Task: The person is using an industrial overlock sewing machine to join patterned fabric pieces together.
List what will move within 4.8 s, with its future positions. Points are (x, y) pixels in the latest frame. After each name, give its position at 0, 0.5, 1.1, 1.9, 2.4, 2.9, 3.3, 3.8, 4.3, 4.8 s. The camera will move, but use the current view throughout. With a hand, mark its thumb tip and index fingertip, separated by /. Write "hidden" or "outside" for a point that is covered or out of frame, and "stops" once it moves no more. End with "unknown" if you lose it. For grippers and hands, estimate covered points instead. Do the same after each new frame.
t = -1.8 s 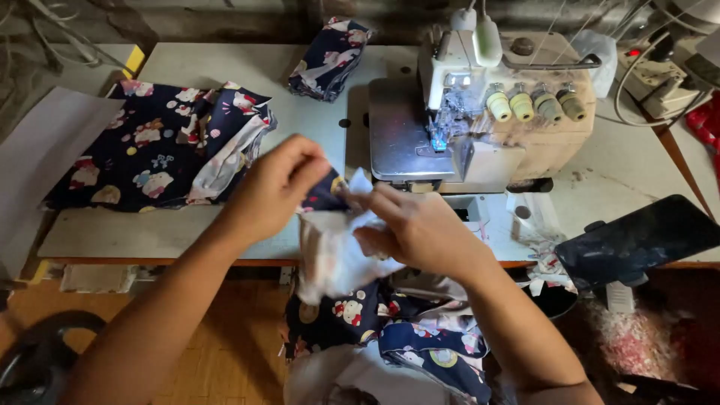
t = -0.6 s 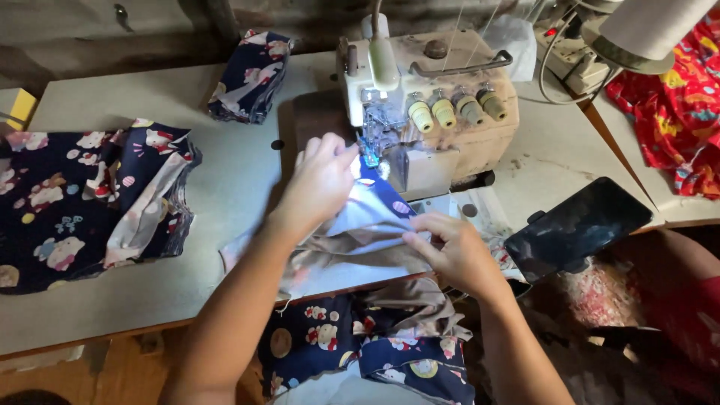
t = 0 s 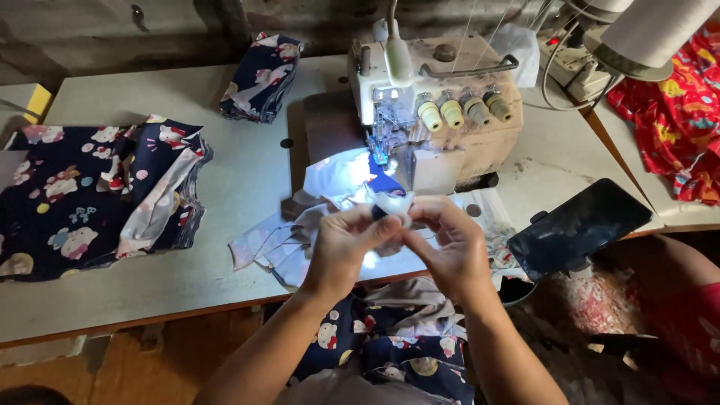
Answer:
navy cartoon-print garment, inside out: (321, 219) (343, 218) (348, 223) (354, 224) (330, 214) (328, 215) (326, 213) (332, 212) (327, 220) (332, 221)
left hand: (403, 215)/(395, 231) (355, 257)/(342, 265) (375, 225)/(357, 225) (363, 144)/(358, 144) (333, 181)/(342, 164) (340, 172)/(339, 164) (357, 174)/(356, 154) (360, 166)/(357, 154) (376, 174)/(380, 182) (383, 162)/(368, 161)
right hand: (385, 232)/(399, 218) (429, 260)/(417, 255) (413, 236)/(416, 229) (394, 183)/(401, 200) (388, 178)/(383, 175) (384, 181)/(381, 173) (406, 163)/(398, 170) (391, 172)/(387, 154) (406, 178)/(405, 196) (382, 211)/(390, 215)

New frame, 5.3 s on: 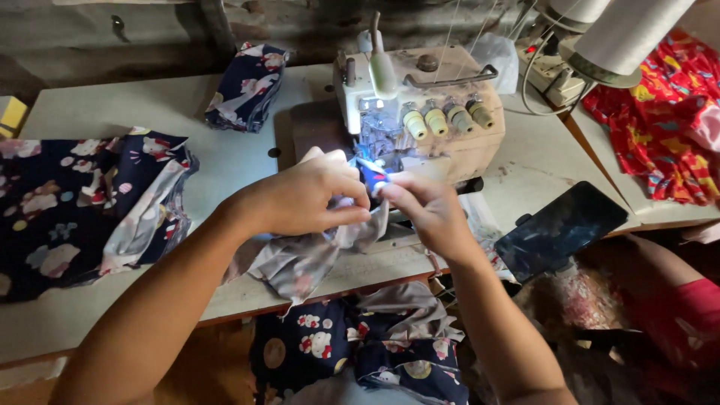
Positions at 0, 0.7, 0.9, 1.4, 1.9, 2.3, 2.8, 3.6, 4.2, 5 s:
navy cartoon-print garment, inside out: (315, 242) (312, 241) (314, 236) (316, 209) (326, 194) (325, 207) (317, 188) (323, 211) (323, 217) (325, 188)
left hand: (373, 216)/(349, 218) (340, 218)/(314, 222) (347, 212)/(324, 217) (342, 178)/(333, 175) (342, 230)/(355, 196) (350, 198)/(322, 186) (361, 232)/(360, 188) (343, 178)/(319, 179) (351, 183)/(326, 187) (378, 215)/(364, 204)
right hand: (381, 187)/(375, 185) (360, 213)/(367, 213) (371, 201)/(367, 205) (384, 204)/(376, 197) (386, 205)/(381, 209) (381, 194)/(373, 192) (381, 197)/(375, 197) (373, 196)/(369, 191) (361, 193)/(357, 192) (379, 198)/(370, 188)

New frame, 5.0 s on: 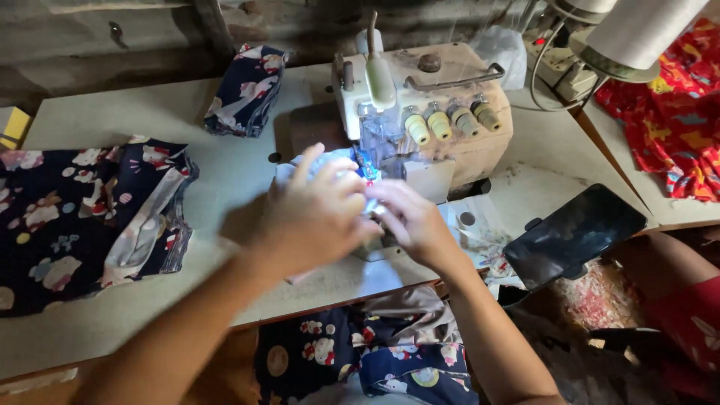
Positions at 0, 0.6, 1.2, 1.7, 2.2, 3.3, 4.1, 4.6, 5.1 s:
navy cartoon-print garment, inside out: (321, 197) (331, 198) (321, 180) (400, 259) hidden hidden hidden hidden hidden
navy cartoon-print bodice panel: (144, 210) (144, 210) (144, 210) (144, 210) (148, 200) (261, 264) (292, 259) (314, 241) (317, 258)
left hand: (376, 224)/(361, 212) (341, 202)/(333, 203) (355, 185)/(342, 189) (306, 293)/(318, 279) (163, 160)/(163, 160) (175, 117)/(238, 88) (321, 214)/(329, 180) (362, 211)/(357, 174) (290, 352)/(290, 352)
right hand: (378, 205)/(368, 195) (374, 200)/(365, 190) (384, 209)/(375, 196) (462, 236)/(461, 220) (566, 317)/(561, 304) (313, 241)/(306, 201) (349, 294)/(330, 285) (368, 268)/(366, 261) (384, 337)/(386, 336)

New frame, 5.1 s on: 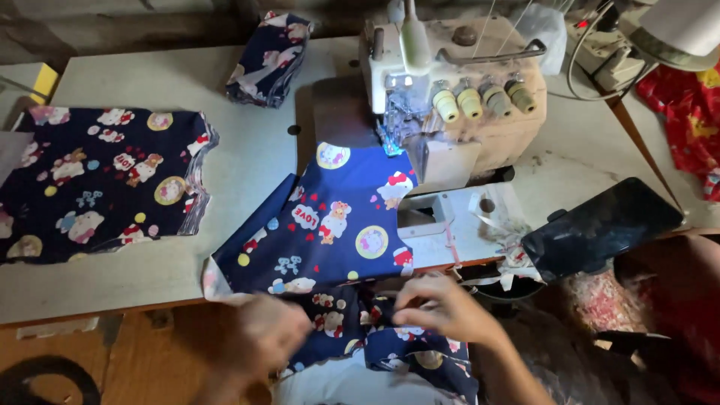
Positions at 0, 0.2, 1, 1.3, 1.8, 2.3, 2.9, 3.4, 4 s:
navy cartoon-print bodice panel: (332, 225) (332, 225) (332, 225) (332, 225) (382, 243) (379, 221) (326, 220) (359, 204) (353, 187)
navy cartoon-print panel with pale reverse: (321, 326) (319, 319) (325, 332) (309, 332) (341, 240) (344, 230) (338, 214) (358, 197) (352, 176)
left hand: (298, 324)/(299, 323) (318, 369)/(315, 370) (293, 322)/(291, 326) (226, 264)/(223, 252) (378, 185)/(382, 173) (373, 176)/(380, 150) (345, 192)/(328, 183) (371, 170)/(384, 143) (376, 179)/(385, 154)
right hand: (393, 317)/(395, 316) (356, 326)/(355, 325) (367, 324)/(371, 312) (430, 242)/(426, 238) (398, 181)/(405, 185) (404, 189)/(400, 204) (395, 178)/(386, 199) (400, 222)/(418, 171) (399, 232)/(387, 241)

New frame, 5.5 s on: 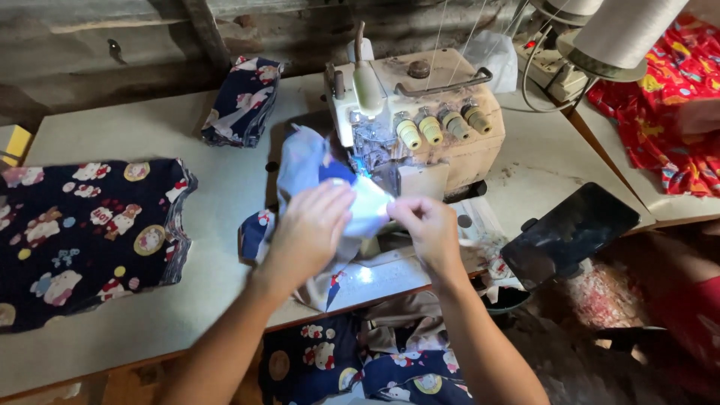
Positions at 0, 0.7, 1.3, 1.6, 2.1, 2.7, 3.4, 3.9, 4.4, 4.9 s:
navy cartoon-print bodice panel: (321, 214) (319, 211) (315, 216) (313, 217) (308, 222) (327, 256) (367, 273) (330, 278) (346, 255) (336, 230)
navy cartoon-print panel with pale reverse: (326, 214) (319, 205) (320, 210) (324, 212) (318, 216) (332, 244) (365, 250) (298, 309) (303, 232) (269, 244)
left hand: (352, 216)/(356, 199) (380, 236)/(382, 221) (384, 210)/(377, 189) (356, 190)/(347, 168) (354, 207)/(350, 163) (355, 255)/(331, 237) (315, 311)/(319, 308) (299, 169)/(291, 147) (327, 225)/(335, 176) (204, 133)/(214, 117)
right hand: (384, 208)/(389, 213) (389, 225)/(394, 234) (386, 222)/(392, 230) (381, 213)/(387, 220) (375, 212)/(402, 218) (372, 214)/(353, 225) (435, 209)/(421, 201) (418, 350)/(417, 343) (422, 335)/(432, 337) (434, 318)/(435, 317)

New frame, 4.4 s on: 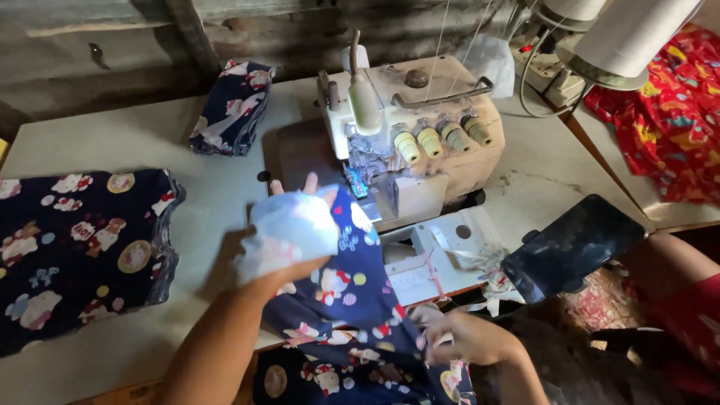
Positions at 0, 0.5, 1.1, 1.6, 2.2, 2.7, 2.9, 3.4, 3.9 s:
navy cartoon-print bodice panel: (343, 270) (332, 241) (328, 240) (305, 242) (307, 276) (333, 286) (296, 290) (284, 284) (325, 285)
navy cartoon-print panel with pale reverse: (298, 247) (262, 256) (258, 253) (222, 252) (260, 249) (297, 264) (266, 299) (242, 297) (307, 297)
small navy print sleeve piece: (232, 106) (231, 104) (210, 70) (354, 391) (351, 250) (340, 244) (326, 221) (340, 225) (326, 193)
left hand: (323, 238)/(331, 186) (192, 140)/(202, 123) (177, 94)/(177, 87) (353, 303)/(366, 275) (353, 203)/(333, 189) (278, 239)/(266, 212) (231, 248)/(211, 216) (370, 285)/(370, 271) (368, 230)/(371, 222)
right hand: (422, 352)/(433, 354) (434, 331)/(434, 329) (455, 348)/(446, 334) (357, 371)/(355, 333) (386, 283)/(397, 280) (380, 255)/(388, 251) (368, 260)/(377, 247) (372, 271)/(373, 278) (369, 257)/(375, 258)

